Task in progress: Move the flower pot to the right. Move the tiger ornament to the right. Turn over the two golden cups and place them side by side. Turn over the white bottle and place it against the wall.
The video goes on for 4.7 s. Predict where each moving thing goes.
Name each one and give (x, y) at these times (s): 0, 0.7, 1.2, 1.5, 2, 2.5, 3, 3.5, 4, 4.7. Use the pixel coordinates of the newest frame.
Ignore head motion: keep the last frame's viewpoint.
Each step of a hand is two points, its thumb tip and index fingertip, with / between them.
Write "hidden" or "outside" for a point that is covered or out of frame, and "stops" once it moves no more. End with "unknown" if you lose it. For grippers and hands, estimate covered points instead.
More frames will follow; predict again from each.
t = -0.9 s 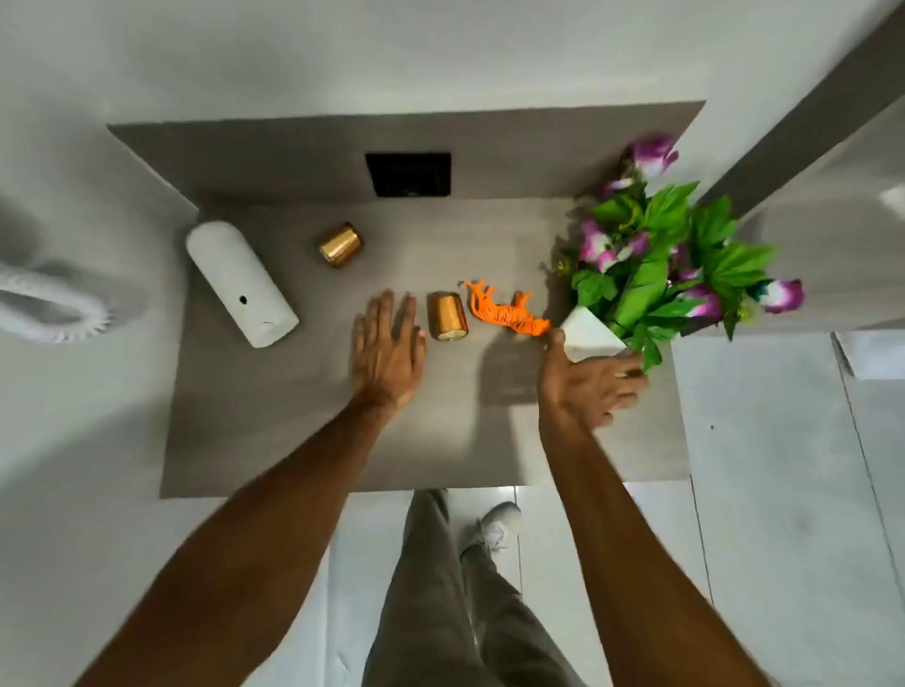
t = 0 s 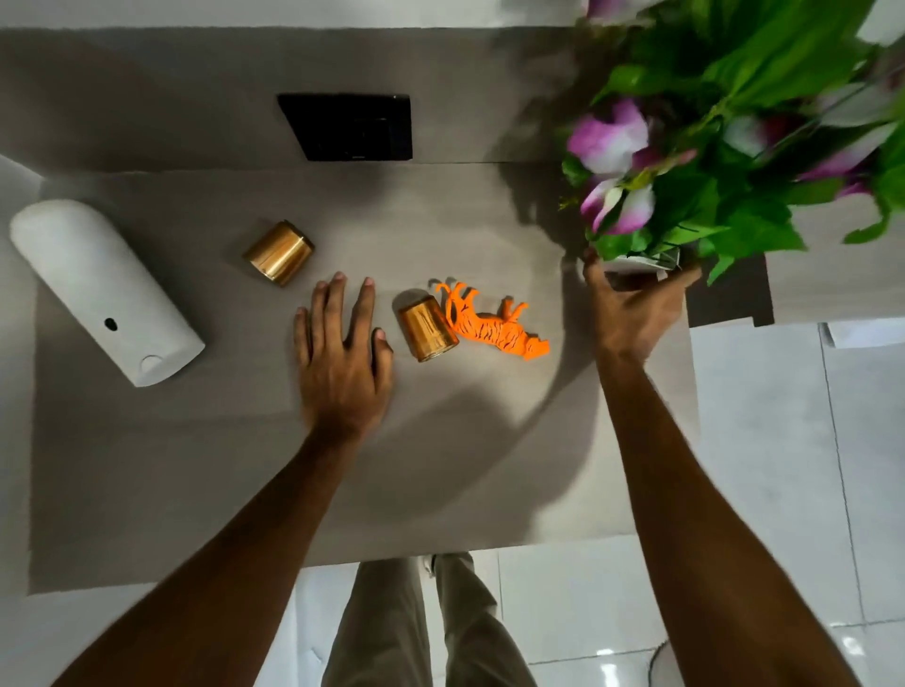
white pot with purple flowers: (700, 170) (647, 171) stops
orange tiger ornament: (491, 327) (504, 298) (522, 242) stops
golden candle cup: (280, 252) (280, 252) (280, 252) (280, 252) (290, 232) (300, 222) stops
golden candle cup: (426, 327) (426, 327) (426, 327) (426, 327) (423, 245) (407, 206) stops
white bottle with black emblem: (106, 292) (106, 292) (106, 292) (106, 292) (106, 292) (106, 292) (92, 284) outside outside outside
left hand: (372, 331)/(359, 280) (373, 333)/(356, 280) (369, 330)/(346, 281) (287, 285)/(218, 258) (317, 248)/(278, 206) (245, 272)/(159, 254) (165, 335)/(51, 340) outside outside (89, 226)/(27, 247)
right hand: (592, 253)/(672, 254) (516, 331)/(531, 311) (544, 274)/(560, 270) (400, 350)/(455, 308) (399, 258)/(434, 205) (363, 292)/(393, 261) (244, 369)/(239, 299) (244, 368)/(237, 297) (245, 369)/(237, 295) (253, 365)/(242, 296)

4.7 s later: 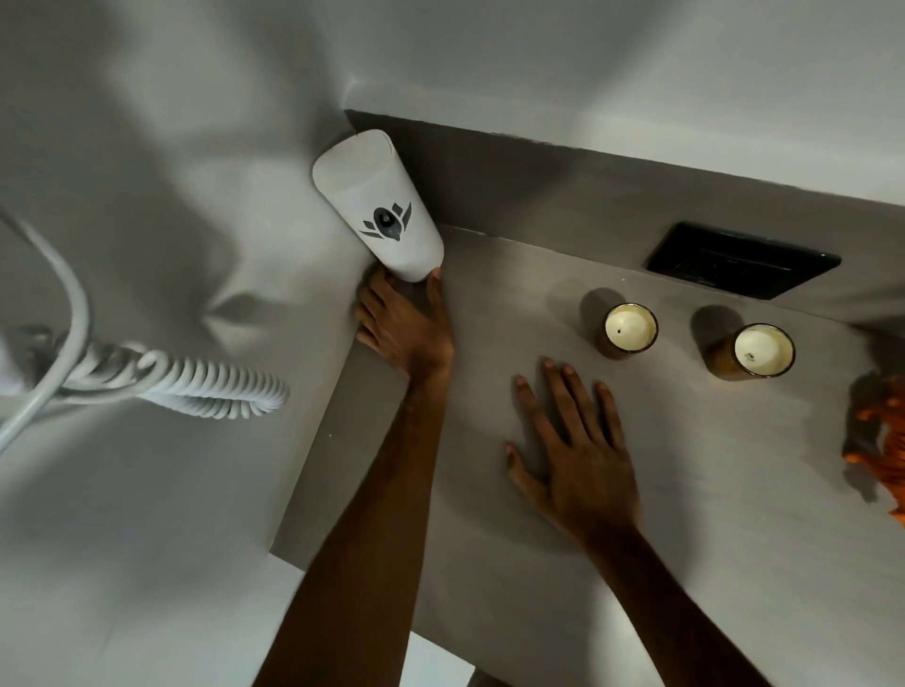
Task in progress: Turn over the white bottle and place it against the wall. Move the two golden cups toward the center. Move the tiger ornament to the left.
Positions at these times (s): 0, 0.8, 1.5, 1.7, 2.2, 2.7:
orange tiger ornament: (891, 446) (891, 446) (891, 446) (891, 446) (902, 453) (897, 405)
golden candle cup: (626, 331) (626, 331) (639, 285) (638, 284) (642, 291) (642, 291)
golden candle cup: (751, 353) (751, 353) (801, 320) (796, 322) (804, 328) (804, 328)
left hand: (431, 271)/(380, 272) (571, 370)/(549, 342) (639, 313)/(602, 294) (638, 312)/(597, 285) (715, 472)/(705, 402) (711, 467)/(706, 396)
right hand: (513, 443)/(531, 376) (627, 442)/(680, 417) (769, 338)/(828, 328) (762, 338)/(825, 327) (903, 502)/outside outside

